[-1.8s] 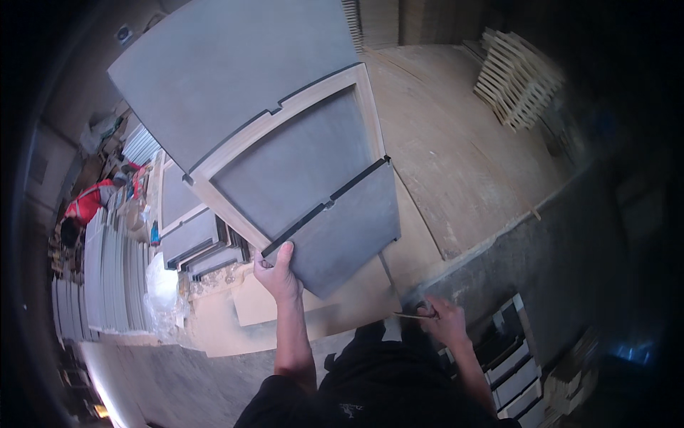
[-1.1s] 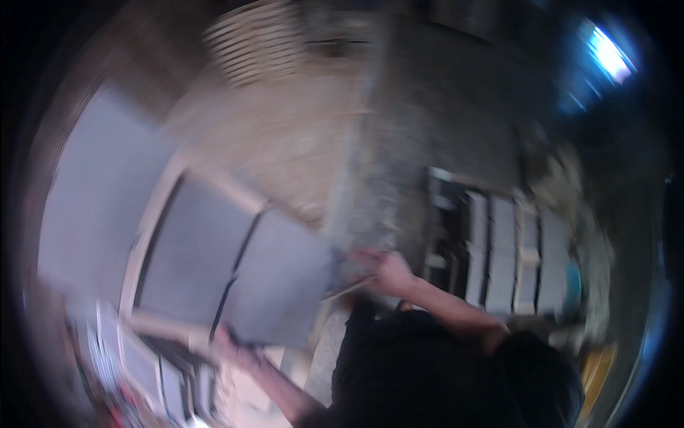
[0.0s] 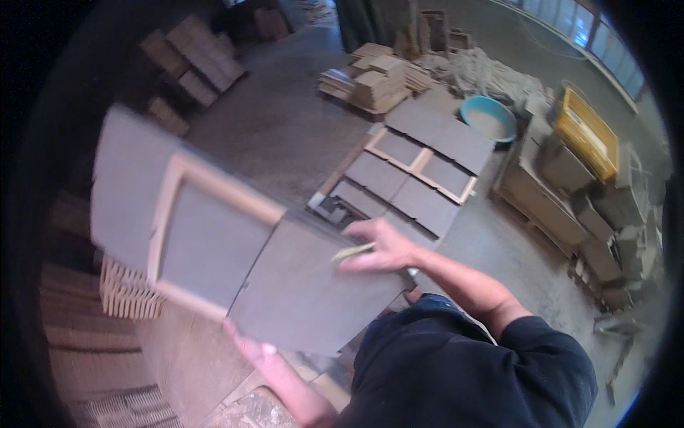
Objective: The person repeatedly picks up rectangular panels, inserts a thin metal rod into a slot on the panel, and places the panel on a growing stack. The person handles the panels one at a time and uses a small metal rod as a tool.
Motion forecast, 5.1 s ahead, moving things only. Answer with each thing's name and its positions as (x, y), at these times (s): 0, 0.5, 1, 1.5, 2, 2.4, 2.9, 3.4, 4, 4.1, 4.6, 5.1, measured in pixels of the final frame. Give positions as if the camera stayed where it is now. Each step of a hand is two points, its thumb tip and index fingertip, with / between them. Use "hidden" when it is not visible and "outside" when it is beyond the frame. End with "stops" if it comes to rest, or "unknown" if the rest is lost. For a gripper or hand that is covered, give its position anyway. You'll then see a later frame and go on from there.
grey panel with wooden frame: (208, 238) (246, 185) (233, 198) (233, 203) (246, 195) (242, 195) (227, 204) (209, 212) (183, 266) (184, 278) (191, 312) (194, 317)
thin metal rod: (355, 253) (392, 226) (376, 223) (371, 215) (380, 207) (378, 210) (362, 213) (310, 204) (238, 219) (231, 231) (247, 216) (269, 231)
left hand: (224, 320)/(239, 299) (231, 272)/(238, 261) (230, 278)/(231, 276) (236, 278)/(237, 275) (250, 268)/(249, 263) (249, 268)/(244, 260) (232, 277)/(229, 268) (223, 269)/(224, 278) (214, 295)/(216, 302) (214, 306)/(220, 309) (203, 329)/(210, 325) (209, 329)/(216, 325)
right hand: (344, 266)/(346, 240) (367, 245)/(388, 247) (354, 242)/(379, 245) (352, 234)/(375, 238) (359, 226)/(378, 231) (355, 226)/(364, 231) (339, 230)/(340, 228) (294, 220)/(296, 220) (236, 231)/(247, 232) (231, 236)/(241, 235) (245, 223)/(249, 220) (270, 241)/(276, 238)

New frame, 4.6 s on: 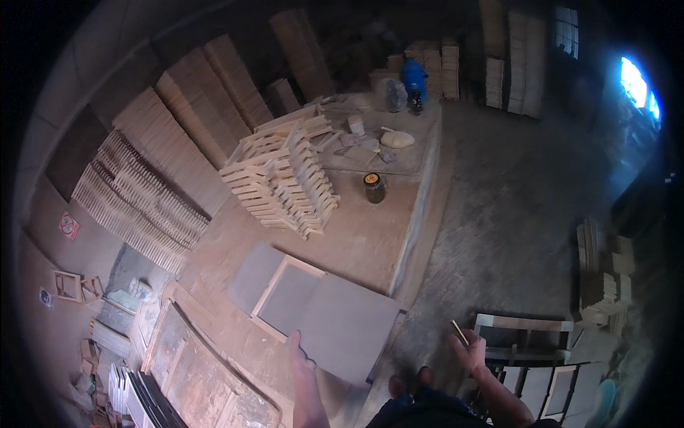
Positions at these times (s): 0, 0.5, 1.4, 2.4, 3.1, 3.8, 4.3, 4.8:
thin metal rod: (461, 334) (453, 362) (428, 372) (365, 420) outside outside outside outside
left hand: (296, 329)/(304, 325) (298, 319)/(307, 316) (283, 340)/(291, 336) outside outside outside (160, 416)/(151, 418) (148, 401)/(146, 400)
right hand: (452, 338)/(457, 336) (443, 372)/(448, 371) (424, 386)/(430, 384) outside outside outside (270, 426)/(266, 426) outside

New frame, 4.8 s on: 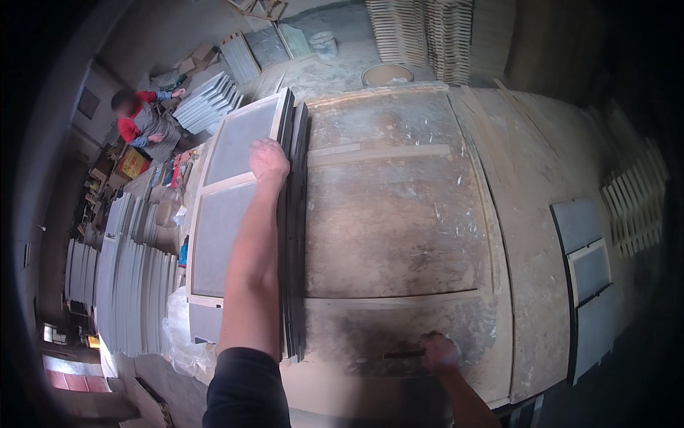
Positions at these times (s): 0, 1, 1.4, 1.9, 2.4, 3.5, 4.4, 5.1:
thin metal rod: (404, 354) (406, 351) (407, 342) (420, 350) outside hidden hidden hidden
grey panel with wooden frame: (235, 193) (263, 183) (290, 178) (359, 282) outside outside outside outside
left hand: (275, 152)/(270, 146) (324, 143)/(321, 138) (364, 158)/(361, 135) (469, 266)/(478, 248) outside/(489, 424) outside/(519, 423) outside/(427, 421) outside
right hand: (425, 350)/(423, 342) (425, 349)/(424, 342) (426, 344)/(425, 339) (431, 353)/(434, 345) outside outside unknown

